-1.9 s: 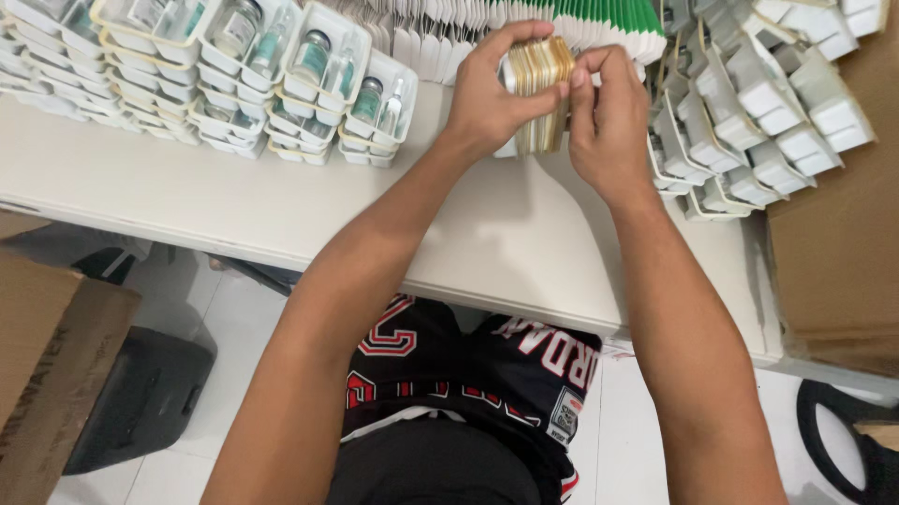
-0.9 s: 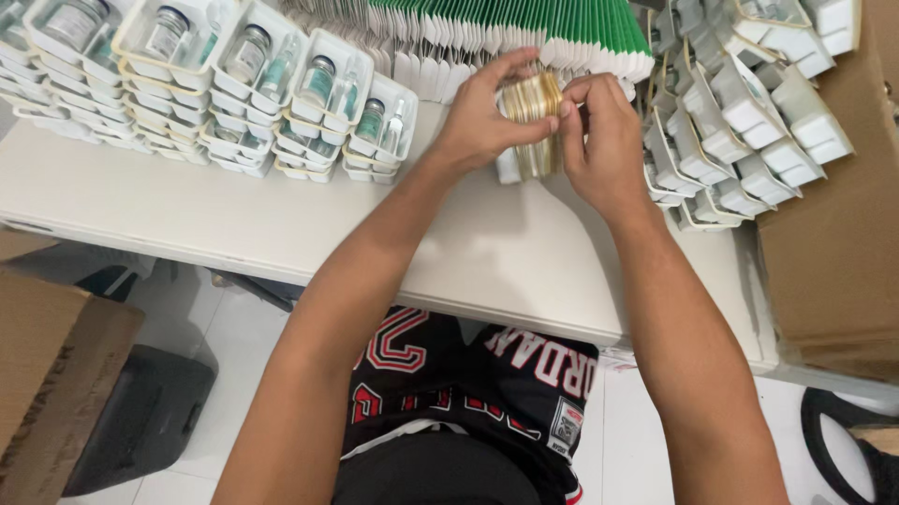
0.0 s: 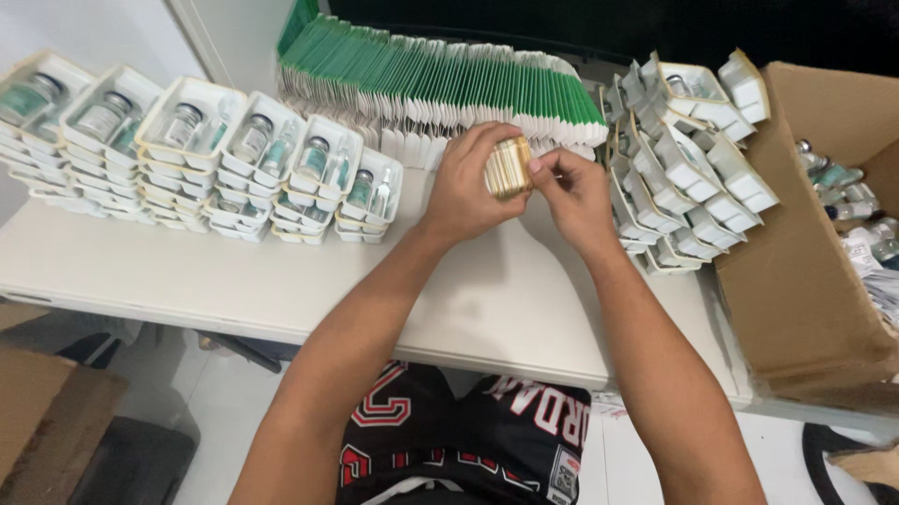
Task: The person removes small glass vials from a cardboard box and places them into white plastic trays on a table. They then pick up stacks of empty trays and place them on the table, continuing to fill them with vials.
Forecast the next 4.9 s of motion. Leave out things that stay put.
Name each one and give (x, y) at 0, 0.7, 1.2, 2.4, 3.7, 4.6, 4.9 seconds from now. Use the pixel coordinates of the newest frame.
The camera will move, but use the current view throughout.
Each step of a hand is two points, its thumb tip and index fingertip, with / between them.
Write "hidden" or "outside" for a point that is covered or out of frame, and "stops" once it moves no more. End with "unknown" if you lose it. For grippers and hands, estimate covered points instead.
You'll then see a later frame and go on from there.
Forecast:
stack of empty white trays with yellowed rims: (507, 167) (513, 168) (501, 158) (511, 166) (494, 162) (460, 152) (470, 155)
empty white plastic tray: hidden hidden (544, 152) (530, 225) stops
empty white plastic tray: hidden hidden hidden hidden (571, 131) (512, 153) (516, 170)
left hand: (524, 188)/(517, 128) (532, 206)/(526, 135) (531, 187)/(513, 117) (535, 196)/(523, 129) (508, 185)/(522, 135) (487, 156)/(482, 131) (506, 162)/(491, 134)
right hand: (533, 161)/(530, 171) (538, 164)/(535, 173) (572, 146)/(564, 155) (532, 165)/(530, 161) (612, 137)/(605, 147) (536, 164)/(545, 131) (532, 170)/(545, 149)

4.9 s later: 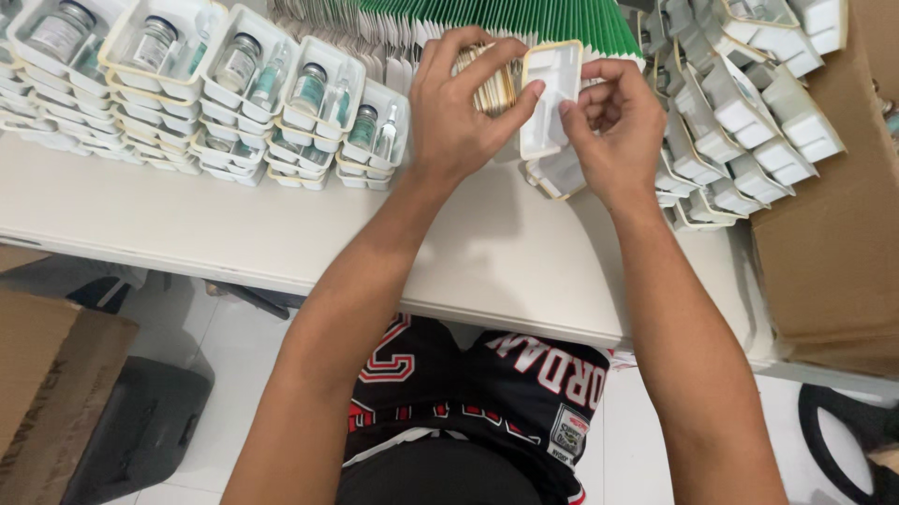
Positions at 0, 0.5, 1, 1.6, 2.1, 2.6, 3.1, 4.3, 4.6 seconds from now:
stack of empty white trays with yellowed rims: (492, 79) (454, 55) (458, 61) (459, 67) (462, 64) (462, 64) (453, 58) (520, 82) (539, 103)
empty white plastic tray: (549, 98) (507, 147) (493, 158) (493, 158) (493, 158) (493, 158) (484, 161) (517, 177) (517, 177)
left hand: (535, 88)/(519, 51) (535, 73)/(474, 15) (536, 75)/(481, 18) (534, 77)/(486, 22) (534, 76)/(487, 20) (530, 74)/(487, 17) (521, 60)/(460, 5) (539, 113)/(531, 31) (554, 132)/(562, 65)
right hand: (563, 101)/(582, 73) (528, 147)/(537, 139) (540, 147)/(547, 142) (532, 177)/(532, 157) (545, 170)/(551, 151) (563, 160)/(564, 141) (492, 182)/(491, 138) (573, 92)/(575, 80) (560, 107)/(562, 104)

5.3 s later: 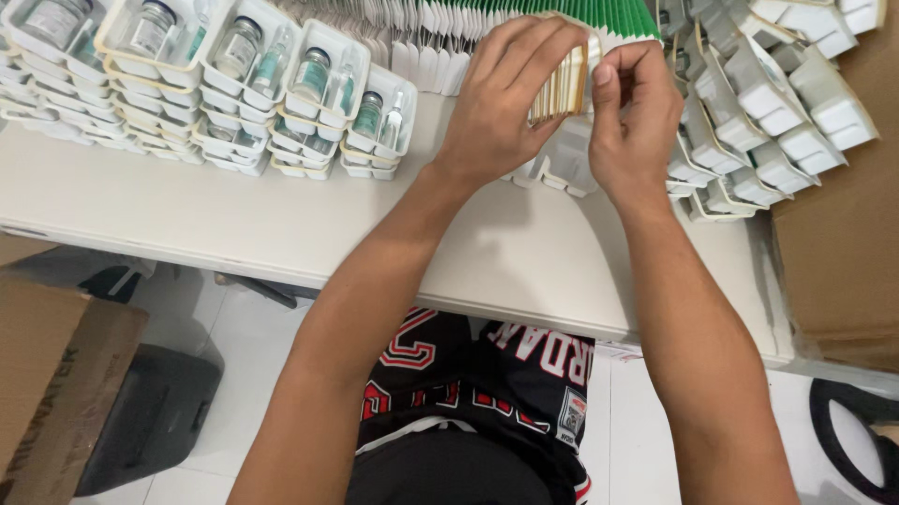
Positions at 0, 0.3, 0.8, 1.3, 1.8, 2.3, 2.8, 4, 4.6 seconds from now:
stack of empty white trays with yellowed rims: (562, 81) (558, 74) (558, 88) (580, 52) (587, 69) (577, 52) (562, 30) (578, 66) (529, 39)
empty white plastic tray: hidden hidden hidden (621, 51) (626, 55) (626, 41) (622, 28) (623, 85) (627, 52)
left hand: (565, 114)/(576, 34) (566, 96)/(568, 27) (555, 111)/(582, 54) (581, 89)/(616, 37) (588, 104)/(611, 42) (582, 91)/(615, 41) (580, 84)/(612, 39) (579, 124)/(601, 120) (551, 77)/(503, 11)
right hand: (604, 62)/(607, 80) (600, 63)/(604, 77) (591, 67)/(593, 85) (638, 53)/(629, 75) (649, 53)/(634, 78) (662, 49)/(646, 75) (656, 49)/(643, 75) (628, 64)/(623, 87) (657, 45)/(638, 66)

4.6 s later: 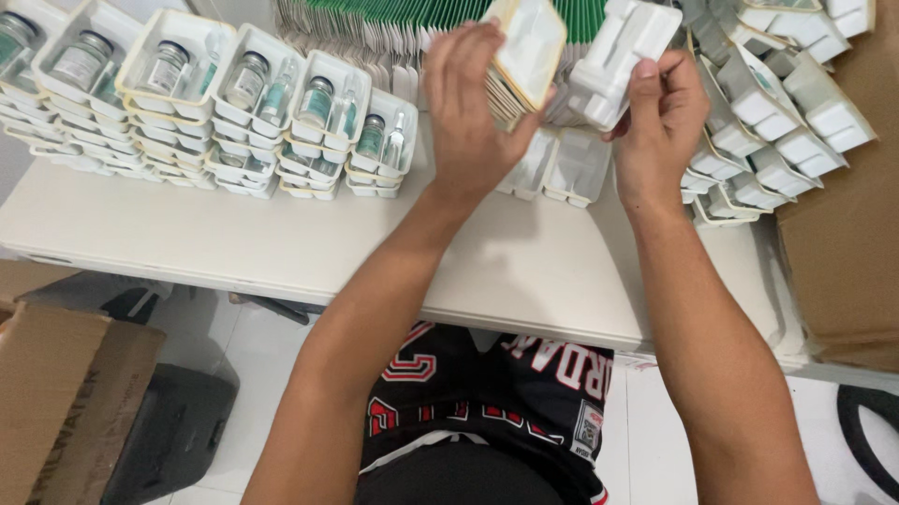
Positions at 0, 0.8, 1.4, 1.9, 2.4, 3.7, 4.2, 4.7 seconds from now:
stack of empty white trays with yellowed rims: (523, 59) outside outside stops
empty white plastic tray: (622, 65) (604, 40) (556, 76) (499, 93) (489, 128) hidden (487, 125) (479, 119)
left hand: (549, 92)/(498, 33) outside (540, 137)/(553, 80) (496, 152)/(497, 125) (495, 175)/(480, 155) (513, 160)/(492, 144) (513, 155)/(494, 148) (501, 143)/(497, 143)
right hand: (651, 57)/(635, 77) (610, 83)/(603, 66) (580, 112)/(567, 91) (560, 135)/(561, 119) (553, 154)/(562, 139) (538, 195)/(553, 152) stops

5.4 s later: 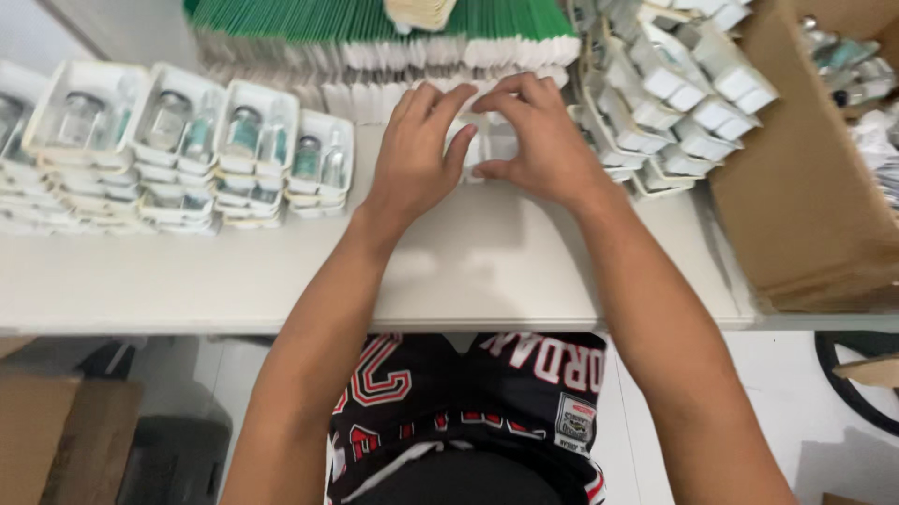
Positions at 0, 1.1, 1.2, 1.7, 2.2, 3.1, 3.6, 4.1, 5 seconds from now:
empty white plastic tray: (501, 144) (506, 142) (506, 143) (508, 146) (515, 152) (544, 152) (560, 151) stops
empty white plastic tray: (468, 149) (473, 147) (471, 148) (480, 149) (499, 155) hidden hidden hidden hidden
empty white plastic tray: hidden hidden hidden hidden (424, 155) (493, 78) stops
left hand: (469, 132)/(472, 87) (447, 112)/(466, 80) (439, 110)/(454, 73) (459, 115)/(476, 79) (486, 118)/(516, 84) outside outside outside outside
right hand: (479, 177)/(477, 109) (495, 142)/(486, 98) (499, 142)/(488, 102) (517, 119)/(492, 101) (533, 111)/(506, 85) outside (752, 87)/(785, 23) (782, 76)/(800, 25) (779, 102)/(791, 56)

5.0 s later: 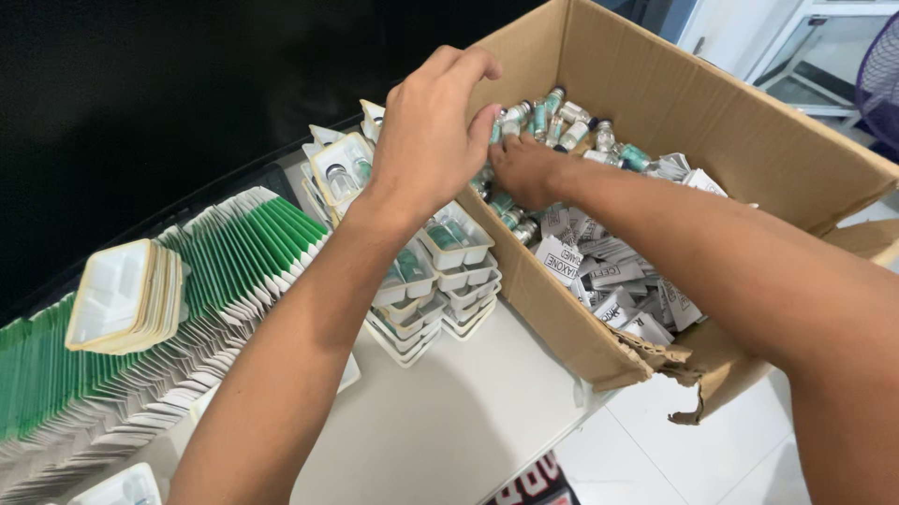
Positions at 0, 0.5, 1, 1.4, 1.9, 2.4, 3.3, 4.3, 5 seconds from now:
bunch of glass ampoules with teal labels: hidden (456, 49) (469, 44) (466, 49) (464, 97) (492, 89) (511, 80) (438, 108) (466, 115)
left hand: (493, 109)/(492, 73) (497, 39)/(474, 35) (473, 45)/(454, 38) (452, 48)/(438, 39) (449, 102)/(460, 77) (506, 87)/(518, 101) (534, 90)/(511, 81) (460, 100)/(469, 105) (490, 118)/(498, 120)
right hand: (511, 186)/(494, 152) (470, 103)/(463, 44) (486, 75)/(473, 35) (517, 22)/(507, 38) (560, 181)/(553, 165) (573, 176)/(569, 169) (538, 71)/(529, 42) (503, 183)/(519, 147) (502, 196)/(504, 161)

